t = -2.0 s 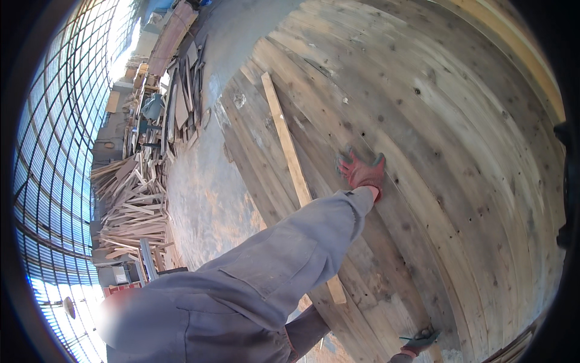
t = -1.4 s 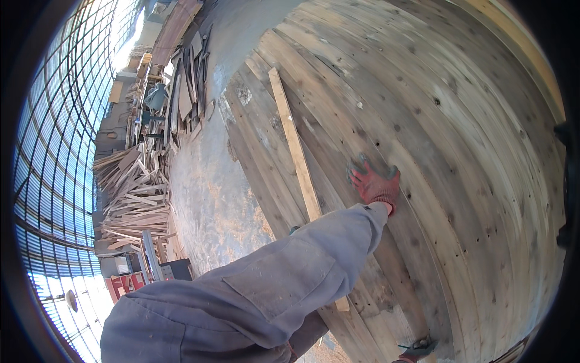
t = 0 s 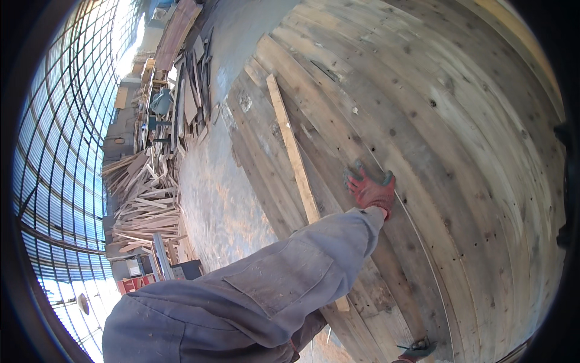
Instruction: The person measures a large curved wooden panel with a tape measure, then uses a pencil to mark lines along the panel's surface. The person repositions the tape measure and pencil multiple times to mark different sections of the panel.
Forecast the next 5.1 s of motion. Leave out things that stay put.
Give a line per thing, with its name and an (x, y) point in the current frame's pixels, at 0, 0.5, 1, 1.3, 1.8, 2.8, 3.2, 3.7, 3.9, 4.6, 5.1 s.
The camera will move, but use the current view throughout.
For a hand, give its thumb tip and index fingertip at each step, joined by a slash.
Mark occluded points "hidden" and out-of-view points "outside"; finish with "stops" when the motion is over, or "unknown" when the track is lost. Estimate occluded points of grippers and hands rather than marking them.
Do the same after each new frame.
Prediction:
green pencil: (408, 348) (408, 347) (408, 347) (407, 347) (408, 347) (410, 345) outside hidden hidden hidden hidden
weathered plank panel: (340, 236) (341, 235) (340, 235) (339, 234) (342, 234) (346, 244) (314, 247) stops
right hand: (437, 344)/(427, 342) (437, 344)/(428, 342) (437, 344)/(427, 341) (436, 344)/(426, 341) (437, 344)/(427, 341) (441, 340)/(433, 335) (360, 354)/(354, 349) outside outside outside outside

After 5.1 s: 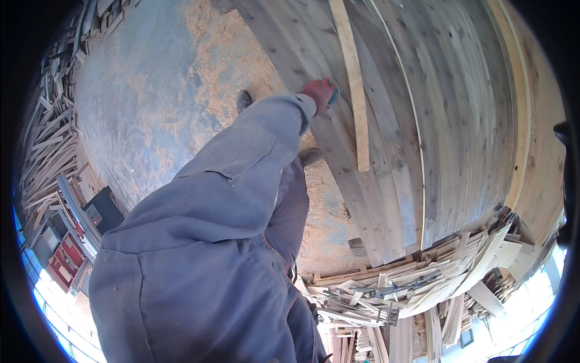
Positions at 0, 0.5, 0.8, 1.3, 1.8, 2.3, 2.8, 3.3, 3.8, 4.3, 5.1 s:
teal tape measure: (333, 94) (190, 107) (138, 31) hidden hidden hidden hidden hidden hidden hidden hidden
left hand: (327, 110)/(332, 89) (200, 126)/(231, 103) (141, 47)/(154, 30) unknown
right hand: (318, 307)/(309, 304) (239, 149)/(246, 147) (151, 41)/(161, 37) unknown

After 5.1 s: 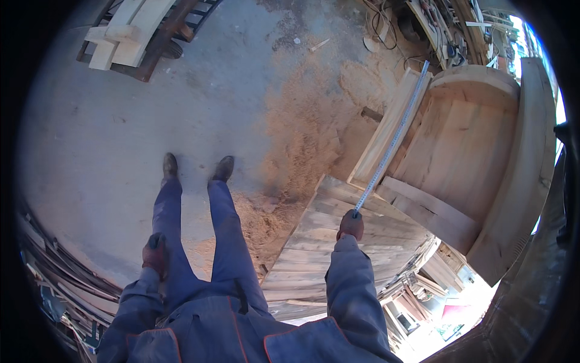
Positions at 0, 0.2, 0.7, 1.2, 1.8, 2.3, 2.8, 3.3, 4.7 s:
teal tape measure: (354, 216) (356, 217) (360, 215) (359, 221) (361, 220) (362, 221) (361, 221) (361, 221) (236, 295)
left hand: (162, 239)/(160, 234) (164, 230)/(159, 224) (162, 234)/(158, 225) (160, 232)/(155, 224) (163, 232)/(158, 224) (167, 232)/(161, 225) (167, 233)/(163, 225) (167, 232)/(163, 224) (165, 210)/(167, 203)
right hand: (353, 210)/(352, 215) (354, 212)/(353, 218) (358, 210)/(357, 218) (356, 215)/(357, 223) (358, 216)/(358, 222) (359, 216)/(359, 222) (358, 215)/(358, 222) (358, 216)/(358, 222) (230, 295)/(234, 286)

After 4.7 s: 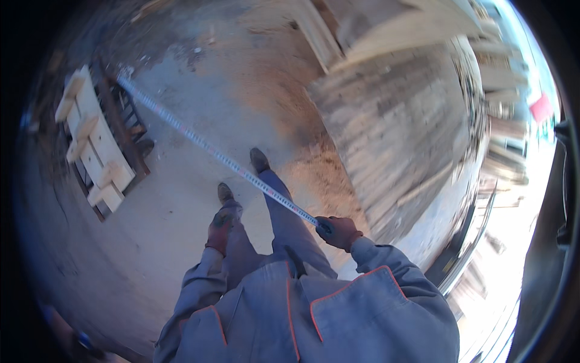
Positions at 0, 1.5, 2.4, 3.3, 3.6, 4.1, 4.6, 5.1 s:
teal tape measure: (324, 227) (313, 305) (372, 302) (400, 306) (405, 300) (433, 275) (455, 235) (464, 196)
left hand: (230, 218)/(229, 214) (330, 296)/(325, 294) (382, 304)/(378, 297) (404, 300)/(398, 301) (406, 295)/(402, 294) (435, 268)/(430, 268) (453, 227)/(450, 227) (455, 196)/(453, 193)
right hand: (319, 231)/(318, 222) (354, 303)/(349, 294) (391, 306)/(387, 299) (398, 308)/(401, 304) (407, 300)/(407, 297) (432, 275)/(434, 271) (455, 240)/(457, 230) (461, 200)/(462, 191)

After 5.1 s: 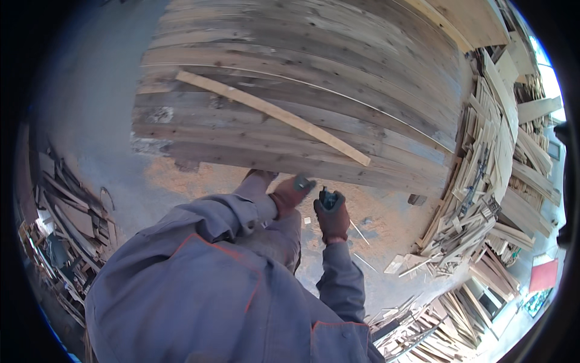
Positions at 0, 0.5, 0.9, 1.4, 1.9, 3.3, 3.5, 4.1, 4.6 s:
teal tape measure: (328, 199) (357, 133) (355, 128) stops
weathered plank panel: (290, 127) (290, 127) (337, 135) (337, 138) (346, 130) (339, 136) (341, 134) (341, 133) (346, 129)
left hand: (307, 185)/(308, 177) (271, 99)/(260, 90) (261, 74)/(242, 79) unknown
right hand: (317, 202)/(337, 193) (350, 139)/(361, 128) (391, 119)/(385, 125) (392, 124)/(387, 130) (393, 122)/(388, 124) (423, 125)/(430, 146) (422, 126)/(430, 146) (423, 122)/(428, 142) (423, 121)/(430, 140)

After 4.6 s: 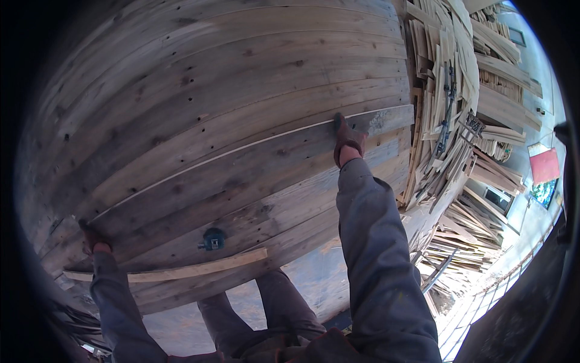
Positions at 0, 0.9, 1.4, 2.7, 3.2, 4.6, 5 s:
weathered plank panel: (212, 227) (212, 227) (212, 227) (184, 233) (185, 232) (183, 234) (192, 237)
left hand: (81, 218)/(91, 228) (81, 219)/(91, 233) (80, 219)/(89, 222) (90, 211)/(92, 243) (91, 208)/(91, 241) (88, 214)/(89, 238) (90, 223)/(89, 239)
right hand: (340, 115)/(364, 136) (340, 118)/(362, 140) (341, 119)/(364, 139) (350, 122)/(351, 106) (336, 119)/(341, 113) (342, 120)/(345, 126) (353, 120)/(355, 127)

